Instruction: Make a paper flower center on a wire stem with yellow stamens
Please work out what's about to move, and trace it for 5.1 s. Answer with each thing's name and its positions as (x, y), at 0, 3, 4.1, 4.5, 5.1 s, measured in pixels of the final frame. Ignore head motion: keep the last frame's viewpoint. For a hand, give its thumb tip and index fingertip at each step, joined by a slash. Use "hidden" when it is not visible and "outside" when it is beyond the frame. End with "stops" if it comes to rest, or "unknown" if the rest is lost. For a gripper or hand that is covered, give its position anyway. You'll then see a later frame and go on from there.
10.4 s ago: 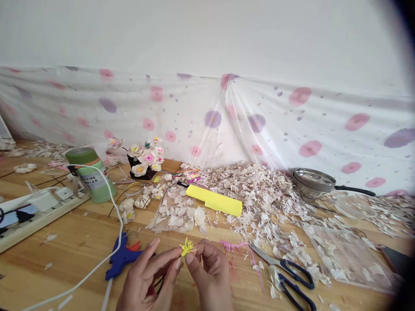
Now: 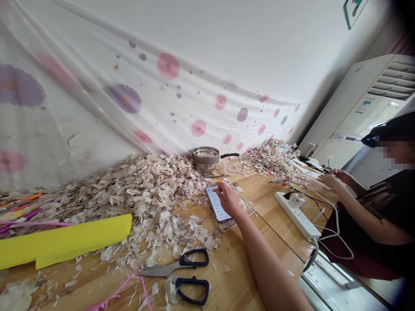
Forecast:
smartphone: (219, 202) (215, 204) (201, 215) stops
right hand: (219, 192)/(215, 185) (215, 214)/(219, 204) outside outside outside

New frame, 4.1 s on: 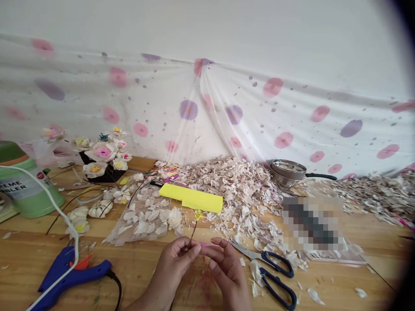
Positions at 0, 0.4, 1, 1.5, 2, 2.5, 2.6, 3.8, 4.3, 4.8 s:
wire stem with yellow stamens: (193, 236) (183, 231) (184, 234) (187, 237) (190, 241) (192, 240) (192, 240) (192, 242) (194, 246) (196, 248)
left hand: (203, 243)/(199, 251) (195, 233)/(191, 248) (201, 245)/(197, 248) (199, 242)/(199, 253) (205, 246)/(203, 256) (205, 252)/(205, 259) (206, 251)/(205, 259) (204, 255)/(206, 261) (207, 257)/(206, 263) (208, 260)/(209, 263)
right hand: (212, 258)/(213, 241) (204, 277)/(210, 244) (215, 271)/(196, 246) (205, 267)/(204, 273) (210, 256)/(201, 256) (220, 258)/(217, 267) (220, 257)/(216, 264) (225, 272)/(219, 283) (216, 253)/(213, 260) (218, 257)/(212, 264)

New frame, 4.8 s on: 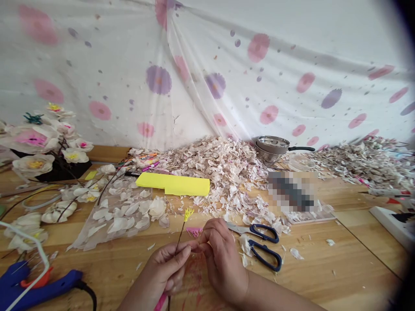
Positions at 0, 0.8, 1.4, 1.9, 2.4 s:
wire stem with yellow stamens: (180, 238) (176, 235) (175, 235) (171, 233) (174, 231)
left hand: (194, 249)/(196, 250) (192, 245)/(194, 241) (191, 246)/(189, 253) (183, 236)/(188, 248) (183, 239)/(190, 246)
right hand: (206, 241)/(200, 250) (211, 233)/(205, 243) (204, 244)/(203, 252) (205, 242)/(198, 248) (196, 236)/(191, 242)

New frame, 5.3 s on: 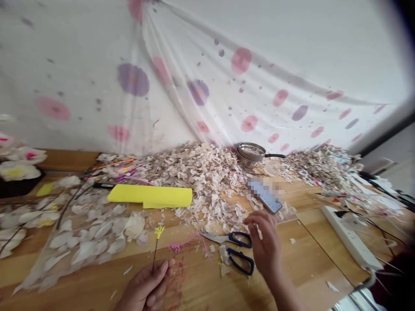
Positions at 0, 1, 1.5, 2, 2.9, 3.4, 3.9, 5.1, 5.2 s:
wire stem with yellow stamens: (155, 255) (160, 264) (157, 263) (159, 264) (151, 272) (152, 264) (154, 269) (145, 263) (146, 263)
left hand: (168, 266)/(170, 272) (170, 279)/(179, 262) (170, 277)/(178, 258) (172, 281)/(181, 262) (172, 276)/(172, 283) (167, 266)/(168, 284) (170, 267)/(173, 286) (164, 267)/(167, 267) (165, 269)/(167, 272)
right hand: (251, 222)/(244, 224) (186, 258)/(180, 269) (188, 255)/(180, 260) (190, 256)/(183, 266) (173, 279)/(177, 292) (181, 271)/(172, 275) (182, 262)/(178, 273) (185, 264)/(176, 272) (183, 266)/(174, 274)

